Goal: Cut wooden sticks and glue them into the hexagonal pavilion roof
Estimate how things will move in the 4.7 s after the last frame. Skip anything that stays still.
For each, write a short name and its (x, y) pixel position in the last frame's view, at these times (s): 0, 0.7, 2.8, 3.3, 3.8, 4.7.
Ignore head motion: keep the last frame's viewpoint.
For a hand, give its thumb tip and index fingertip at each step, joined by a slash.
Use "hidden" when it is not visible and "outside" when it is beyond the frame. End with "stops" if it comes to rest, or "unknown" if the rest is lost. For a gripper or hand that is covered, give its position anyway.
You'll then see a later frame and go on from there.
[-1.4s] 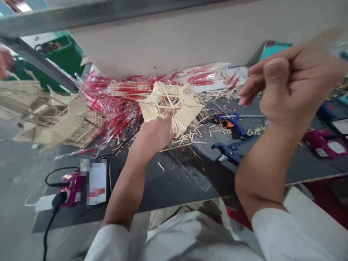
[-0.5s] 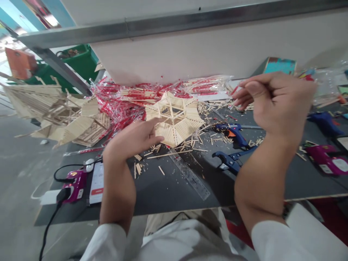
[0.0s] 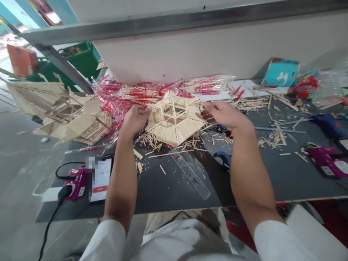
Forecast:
hexagonal wooden stick pavilion: (174, 117) (180, 113) (177, 113) (173, 110) (169, 108) (170, 108)
clear plastic ruler: (192, 176) (192, 176) (192, 176) (192, 176) (192, 176) (183, 136)
left hand: (151, 110)/(146, 109) (158, 111)/(162, 109) (160, 105)/(163, 106) unknown
right hand: (203, 105)/(201, 114) (201, 113)/(202, 100) (205, 93)/(207, 88) (208, 130)/(207, 126) (179, 167)/(183, 158) (177, 128)/(188, 127)

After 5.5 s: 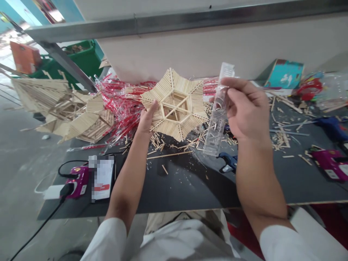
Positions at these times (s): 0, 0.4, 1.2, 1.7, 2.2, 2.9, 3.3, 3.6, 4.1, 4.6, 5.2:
clear plastic ruler: (219, 110) (283, 100) (219, 57) (205, 56) (196, 61) (193, 63) (193, 63) (193, 64) (192, 62) (191, 63) (183, 83)
right hand: (230, 88)/(220, 81) (235, 85)/(223, 80) (203, 93)/(204, 87) (198, 90)/(202, 90) (193, 92)/(195, 90) (191, 90)/(193, 90) (191, 90)/(194, 89) (190, 90)/(194, 90) (191, 90)/(194, 90) (192, 90)/(194, 90) (184, 111)/(192, 109)

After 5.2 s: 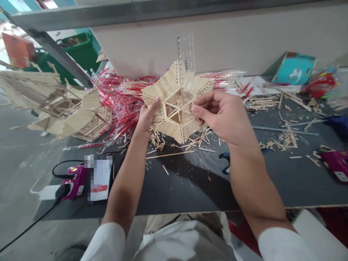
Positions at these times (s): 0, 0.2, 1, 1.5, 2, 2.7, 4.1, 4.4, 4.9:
clear plastic ruler: (187, 76) (185, 77) (187, 68) (188, 70) (189, 69) (189, 67) (189, 68) (189, 69) (196, 48)
right hand: (187, 109)/(196, 106) (188, 112)/(195, 107) (191, 109)/(196, 105) (191, 108)/(197, 105) (190, 108)/(197, 104) (191, 106)/(197, 103) (192, 107)/(197, 104) (189, 107)/(198, 103) (197, 79)/(203, 81)

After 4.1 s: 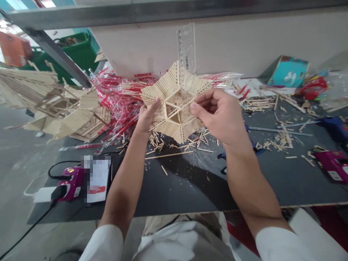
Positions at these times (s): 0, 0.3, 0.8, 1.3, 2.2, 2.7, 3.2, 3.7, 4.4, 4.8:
clear plastic ruler: (188, 70) (188, 70) (195, 49) (196, 44) (190, 50) (188, 50) (189, 50) (189, 51) (189, 50) (189, 48)
right hand: (191, 107)/(196, 104) (188, 108)/(197, 104) (196, 80)/(202, 82) (194, 79)/(198, 81) (190, 80)/(194, 82) (189, 81)/(194, 84) (189, 82)/(195, 84) stops

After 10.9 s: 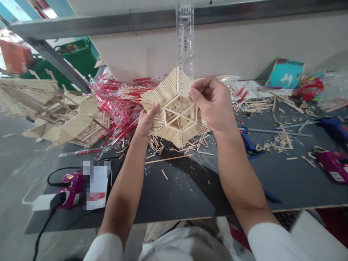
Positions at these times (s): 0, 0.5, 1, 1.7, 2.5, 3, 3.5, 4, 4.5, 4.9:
hexagonal wooden stick pavilion: (178, 109) (178, 110) (178, 109) (174, 111) (170, 113) stops
clear plastic ruler: (186, 57) (186, 57) (186, 54) (209, 48) (203, 126) (201, 144) (196, 184) stops
long thin wooden stick: (168, 159) (168, 159) (168, 159) (168, 159) (168, 159) (168, 159) (189, 152) (182, 156) stops
right hand: (190, 87)/(192, 88) (188, 89)/(191, 88) (191, 89)/(190, 86) (207, 79)/(208, 79) (205, 149)/(205, 143) (201, 157)/(200, 154) (202, 156)/(205, 156) (182, 161)/(183, 157) (181, 162)/(182, 159) (181, 162)/(183, 160)

